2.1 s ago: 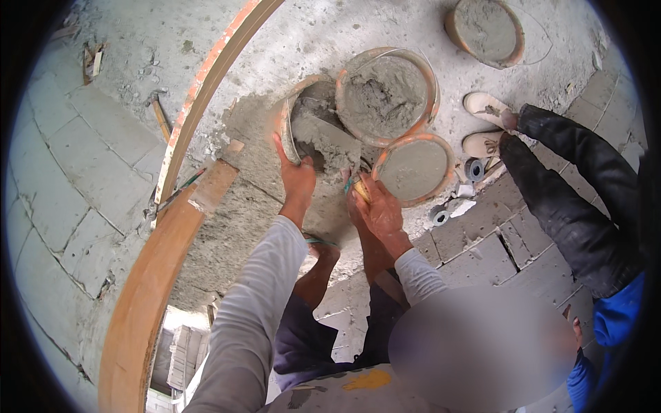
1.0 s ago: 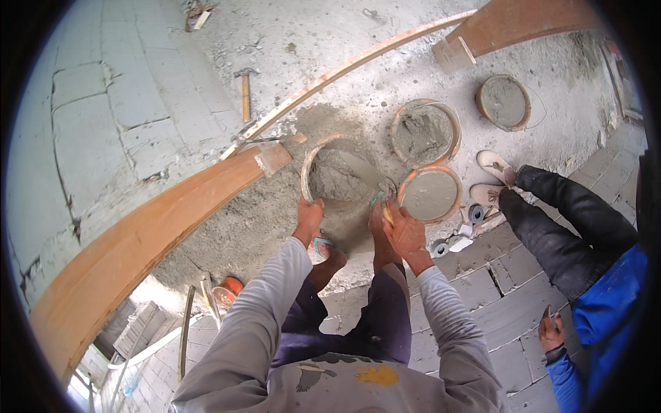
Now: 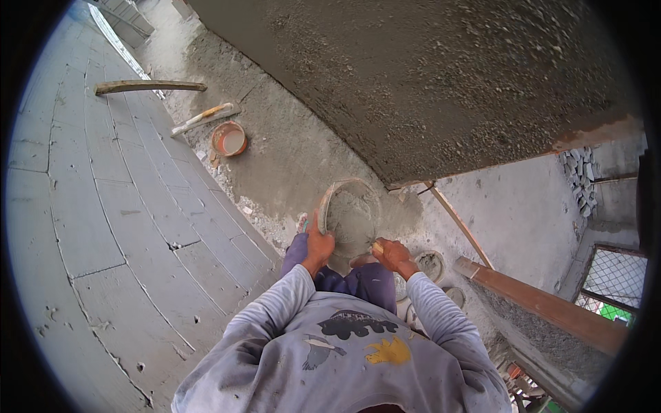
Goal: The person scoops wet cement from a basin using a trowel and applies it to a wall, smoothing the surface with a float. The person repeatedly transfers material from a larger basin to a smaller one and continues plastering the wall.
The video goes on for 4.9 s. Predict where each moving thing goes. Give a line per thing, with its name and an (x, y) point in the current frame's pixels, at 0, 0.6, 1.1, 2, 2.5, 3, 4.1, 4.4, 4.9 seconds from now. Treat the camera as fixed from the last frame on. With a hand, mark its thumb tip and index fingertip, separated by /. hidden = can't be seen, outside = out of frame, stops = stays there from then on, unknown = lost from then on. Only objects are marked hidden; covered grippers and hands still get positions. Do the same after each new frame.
cement-coated orange mortar basin: (349, 217) (298, 191) (274, 182) (279, 186) (274, 187) (282, 185) (275, 188) stops
steel trowel with wooden handle: (362, 233) (313, 211) (291, 172) (295, 192) (297, 183) (306, 177) (312, 125) (322, 121) (349, 135)
left hand: (329, 234)/(316, 210) (287, 211)/(269, 189) (270, 198)/(265, 192) (275, 197)/(260, 188) (268, 200)/(262, 193) (276, 195)/(262, 184) (268, 201)/(263, 194) stops
right hand: (372, 251)/(378, 243) (326, 227)/(331, 220) (307, 179)/(313, 176) (307, 194)/(309, 190) (309, 182)/(312, 180) (316, 178)/(317, 172) (321, 130)/(328, 124) (329, 130)/(336, 126) (356, 148)/(363, 143)

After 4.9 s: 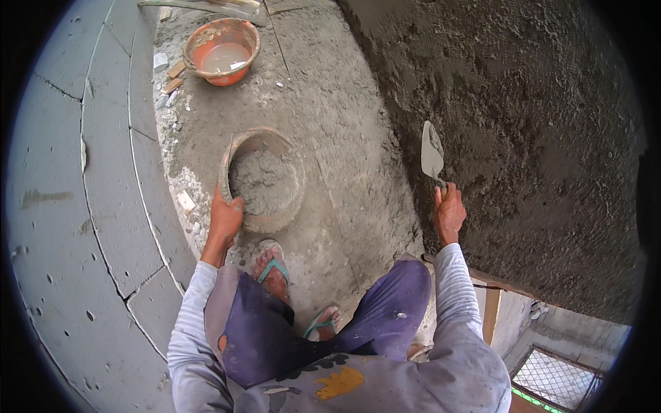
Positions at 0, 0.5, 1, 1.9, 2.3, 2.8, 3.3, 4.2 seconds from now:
steel trowel with wooden handle: (434, 161) (394, 87) (285, 176) (338, 78) (361, 75) (398, 62) (405, 34) (296, 197)
left hand: (238, 202)/(227, 175) (240, 206)/(232, 176) (257, 198)/(231, 166) (229, 208)/(222, 185) (227, 209)/(223, 188) (224, 210)/(222, 190) (226, 208)/(221, 190) (250, 202)/(228, 166)
right hand: (437, 188)/(447, 186) (400, 102)/(411, 104) (303, 192)/(310, 184) (362, 87)/(362, 100) (374, 81)/(382, 77) (406, 87)/(416, 83) (407, 53)/(412, 57) (320, 222)/(329, 216)

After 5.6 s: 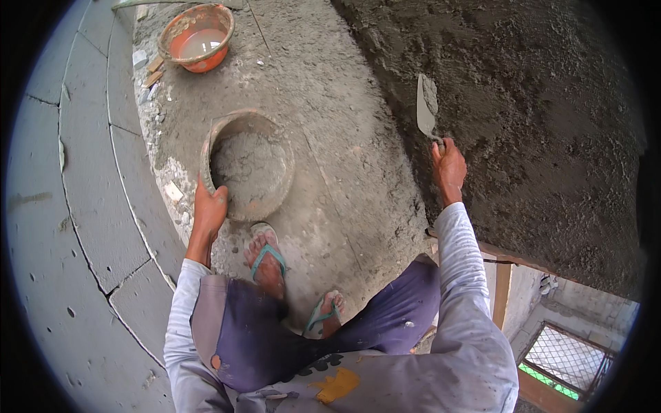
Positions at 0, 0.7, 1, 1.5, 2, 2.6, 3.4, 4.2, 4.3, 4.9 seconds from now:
cement-coated orange mortar basin: (248, 165) (242, 167) (244, 165) (247, 165) (278, 183) (304, 191) (277, 184) (272, 184) (276, 181) (296, 195)
steel trowel with wooden handle: (428, 116) (408, 122) (400, 121) (426, 171) (379, 184) (315, 207) (430, 180) (400, 255) (407, 241) (320, 197)
left hand: (221, 190)/(213, 165) (216, 192)/(207, 168) (218, 193)/(209, 170) (221, 190)/(213, 165) (250, 207)/(244, 170) (276, 206)/(273, 164) (245, 209)/(240, 185) (239, 205)/(238, 199) (243, 206)/(236, 186) (276, 218)/(263, 173)
right hand: (434, 143)/(443, 141) (425, 145)/(431, 141) (404, 145)/(412, 144) (429, 199)/(438, 197) (400, 218)/(408, 205) (329, 236)/(333, 230) (438, 209)/(448, 203) (418, 270)/(418, 265) (430, 248)/(433, 244) (336, 213)/(336, 207)

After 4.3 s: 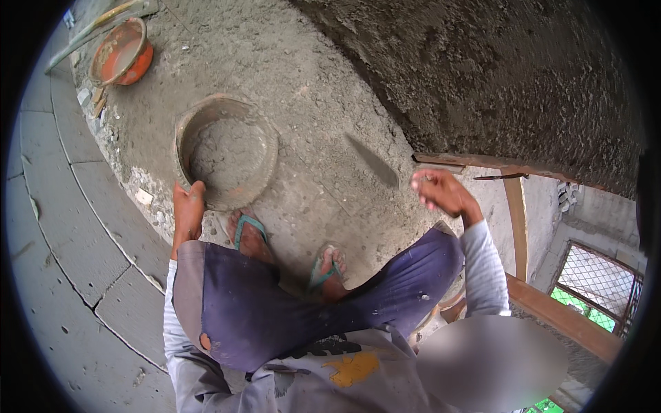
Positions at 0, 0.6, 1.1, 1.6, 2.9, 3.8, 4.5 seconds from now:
cement-coated orange mortar basin: (227, 152) (241, 157) (233, 154) (232, 156) (224, 153) (224, 152) (236, 152)
steel trowel with wooden handle: (385, 171) (275, 151) (271, 165) (443, 143) (434, 208) (479, 167) (342, 116)
left hand: (201, 187)/(193, 171) (230, 187)/(202, 148) (216, 186)/(198, 152) (209, 190)/(196, 164) (200, 184)/(191, 170) (200, 177)/(185, 166) (213, 169)/(191, 138)
right hand: (413, 173)/(419, 168) (295, 163)/(295, 156) (305, 187)/(313, 177) (458, 169)/(464, 165) (458, 225)/(458, 218) (493, 199)/(500, 191) (386, 161)/(389, 135)

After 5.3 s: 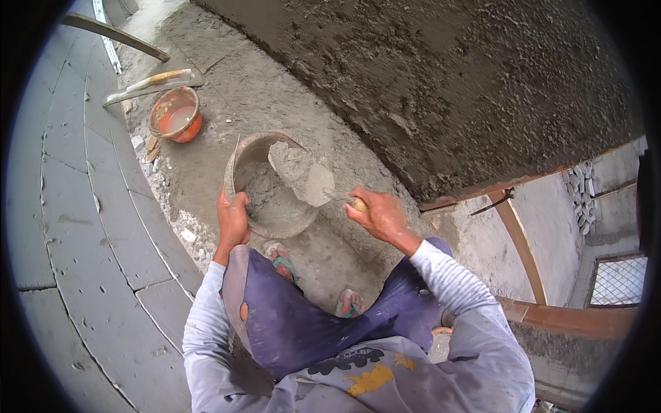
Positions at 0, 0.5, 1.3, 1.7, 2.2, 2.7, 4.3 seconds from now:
cement-coated orange mortar basin: (273, 186) (257, 193) (247, 192) (248, 182) (252, 154) (235, 157) (211, 149)
steel trowel with wooden handle: (314, 184) (478, 76) (437, 105) (365, 102) (292, 177) (269, 140) (262, 121)
left hand: (244, 199)/(239, 174) (233, 205)/(229, 184) (224, 205)/(219, 186) (228, 197)/(215, 171) (249, 169)/(243, 136) (217, 173)/(212, 154) (194, 166)/(188, 150)
right hand: (345, 209)/(350, 199) (493, 102)/(492, 100) (462, 143)/(472, 132) (383, 129)/(391, 120) (315, 183)/(313, 170) (304, 156)/(309, 145) (290, 134)/(298, 129)

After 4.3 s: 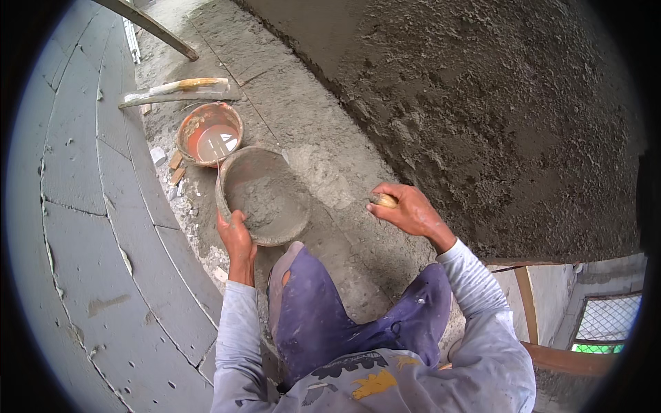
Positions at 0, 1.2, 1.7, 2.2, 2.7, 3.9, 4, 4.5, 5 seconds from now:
cement-coated orange mortar basin: (263, 196) (258, 216) (254, 216) (251, 217) (254, 215) (253, 217) (253, 217) (257, 207) (359, 247)
steel trowel with wooden handle: (336, 184) (428, 99) (412, 46) (391, 124) (427, 122) (407, 122) (422, 129) (414, 157) (415, 210)
left hand: (243, 215)/(233, 193) (240, 229)/(222, 209) (235, 234)/(218, 214) (231, 231)/(218, 212) (234, 230)/(220, 211) (232, 233)/(219, 215) (233, 232)/(220, 214) (237, 223)/(220, 194) (344, 264)/(325, 221)
right hand: (370, 208)/(374, 198) (446, 139)/(453, 124) (415, 78)/(424, 76) (399, 151)/(407, 146) (445, 157)/(454, 146) (414, 148)/(422, 142) (431, 158)/(440, 152) (466, 187)/(453, 175) (450, 229)/(450, 213)

